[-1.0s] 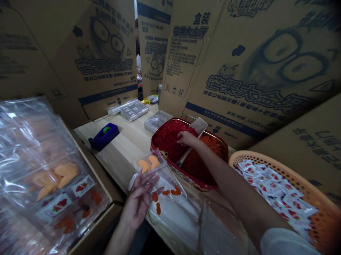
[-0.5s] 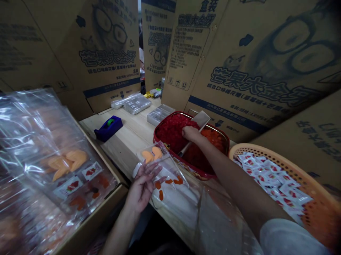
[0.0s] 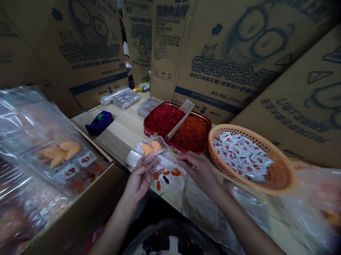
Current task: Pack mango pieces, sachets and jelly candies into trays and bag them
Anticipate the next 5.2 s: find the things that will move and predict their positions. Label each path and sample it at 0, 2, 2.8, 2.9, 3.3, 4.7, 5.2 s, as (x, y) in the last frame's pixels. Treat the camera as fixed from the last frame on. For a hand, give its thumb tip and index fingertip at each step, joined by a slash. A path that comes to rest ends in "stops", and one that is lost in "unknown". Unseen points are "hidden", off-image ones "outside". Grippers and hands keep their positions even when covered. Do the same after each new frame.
clear compartment tray: (159, 164) (198, 189) (205, 196) (202, 196) (181, 186) (180, 190) (176, 188)
white sachet with red print: hidden hidden (204, 182) (198, 184) (173, 181) (172, 185) (167, 184)
clear plastic tray lid: hidden hidden hidden hidden (203, 203) (204, 204) (197, 219)
dark jelly candy: (166, 180) (198, 214) (207, 217) (207, 218) (184, 209) (181, 213) (179, 208)
left hand: (151, 167)/(148, 155) (184, 183)/(187, 172) (190, 175)/(200, 176) (188, 174)/(199, 175) (169, 174)/(174, 170) (169, 176)/(172, 171) (163, 177)/(167, 172)
right hand: (180, 164)/(176, 163) (230, 163)/(232, 164) (204, 176)/(203, 178) (199, 178)/(197, 178) (204, 183)/(201, 169) (202, 184)/(202, 172) (198, 188)/(199, 181)

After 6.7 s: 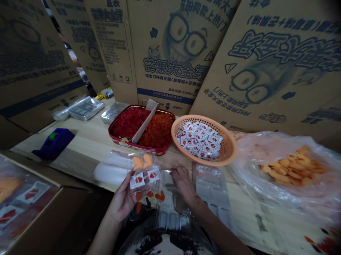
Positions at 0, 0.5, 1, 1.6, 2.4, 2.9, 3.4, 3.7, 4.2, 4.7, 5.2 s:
clear compartment tray: (145, 181) (144, 180) (141, 179) (142, 178) (154, 181) (167, 174) (178, 169) (196, 155) (188, 130) (184, 128) (184, 128)
white sachet with red print: (137, 181) (136, 179) (133, 178) (133, 177) (145, 177) (159, 167) (170, 159) (189, 146) (185, 119) (178, 118) (179, 120)
white sachet with red print: (154, 175) (152, 174) (149, 173) (150, 172) (162, 174) (174, 169) (185, 165) (203, 157) (197, 135) (189, 135) (190, 137)
clear plastic tray lid: (174, 202) (174, 198) (174, 195) (178, 188) (153, 182) (165, 176) (175, 172) (196, 156) (191, 131) (189, 129) (189, 129)
clear plastic bag: hidden hidden hidden hidden hidden hidden (132, 177) (140, 169) (140, 180) (143, 186) (143, 189)
dark jelly candy: (148, 202) (146, 200) (144, 198) (145, 197) (154, 203) (165, 192) (174, 184) (185, 168) hidden hidden hidden
left hand: (131, 176)/(136, 169) (130, 175)/(135, 168) (127, 174)/(132, 167) (126, 172)/(133, 166) (144, 175)/(145, 162) (140, 169)/(141, 169) (134, 165)/(139, 164) (137, 163)/(136, 153) (151, 176)/(145, 179) (152, 179)/(146, 181) (153, 182)/(147, 183)
right hand: (173, 175)/(170, 173) (171, 172)/(171, 167) (174, 173)/(174, 172) (174, 153)/(168, 152) (160, 166)/(156, 162) unknown

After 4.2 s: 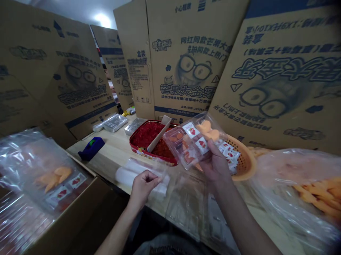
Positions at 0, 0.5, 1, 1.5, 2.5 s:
clear compartment tray: (194, 140) (189, 137) (190, 137) (183, 145) (167, 173)
white sachet with red print: (191, 130) (183, 130) (185, 131) (176, 141) (159, 169)
white sachet with red print: (202, 145) (193, 144) (194, 145) (189, 153) (175, 173)
clear plastic tray lid: (194, 140) (189, 137) (190, 137) (183, 145) (167, 171)
clear plastic bag: (152, 181) (154, 187) (154, 188) (151, 190) (161, 199)
left hand: (161, 178)/(156, 181) (162, 181)/(157, 183) (163, 184)/(158, 185) (156, 177)/(154, 181) (155, 174)/(155, 171)
right hand: (207, 140)/(207, 135) (200, 139)/(203, 134) (201, 141)/(206, 137) (195, 146)/(196, 139) (179, 153)/(182, 140)

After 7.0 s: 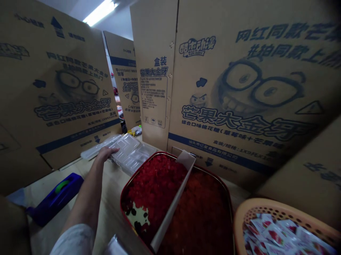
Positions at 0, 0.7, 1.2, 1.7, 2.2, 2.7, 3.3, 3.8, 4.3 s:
left hand: (114, 143)/(113, 144) outside unknown

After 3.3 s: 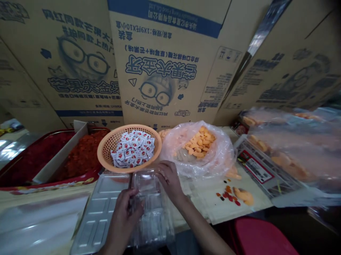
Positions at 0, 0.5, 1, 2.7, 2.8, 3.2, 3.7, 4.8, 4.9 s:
clear compartment tray: (151, 209) (151, 208) (155, 220) (83, 225) (79, 227) (29, 234) (19, 236) outside outside
orange mango piece: hidden hidden (167, 186) (75, 205) (70, 206) (13, 219) outside outside outside
orange mango piece: hidden hidden hidden (84, 207) (81, 206) (37, 204) (8, 216) outside outside
left hand: (142, 202)/(138, 193) (144, 202)/(142, 197) (148, 215)/(147, 188) (48, 250)/(68, 207) (38, 253)/(61, 209) outside/(3, 228) outside outside outside
right hand: (162, 171)/(159, 166) (190, 151)/(188, 150) (175, 174)/(169, 174) (91, 204)/(82, 209) (84, 207)/(82, 210) (47, 168)/(43, 171) unknown

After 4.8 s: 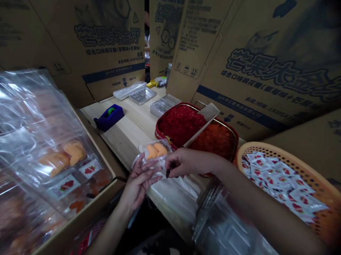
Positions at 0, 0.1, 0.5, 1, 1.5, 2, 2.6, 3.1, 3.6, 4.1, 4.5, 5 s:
clear compartment tray: (161, 169) (162, 170) (162, 173) (162, 168) (150, 136) stops
orange mango piece: (151, 152) (151, 152) (151, 154) (149, 149) (137, 129) stops
orange mango piece: (161, 149) (160, 150) (160, 151) (160, 146) (143, 125) stops
dark jelly candy: (168, 173) (166, 181) (166, 183) (166, 177) (160, 140) hidden hidden hidden hidden hidden hidden hidden
red jelly candy: hidden hidden hidden hidden hidden (169, 135) (167, 131) (166, 134) (159, 141) (159, 141) (160, 140) hidden
left hand: (152, 172)/(144, 153) (152, 172)/(144, 153) (152, 172)/(145, 155) (150, 165)/(143, 152) (146, 140)/(132, 134) (147, 137)/(133, 132) stops
right hand: (170, 177)/(168, 175) (169, 185)/(166, 183) (177, 133)/(179, 134) (181, 116)/(179, 111) (182, 113)/(183, 115) (167, 140)/(169, 142) (171, 131)/(167, 132) (172, 134)/(169, 134) (176, 127)/(172, 127) (189, 138)/(187, 135) (187, 129)/(184, 129) (173, 132)/(168, 130)

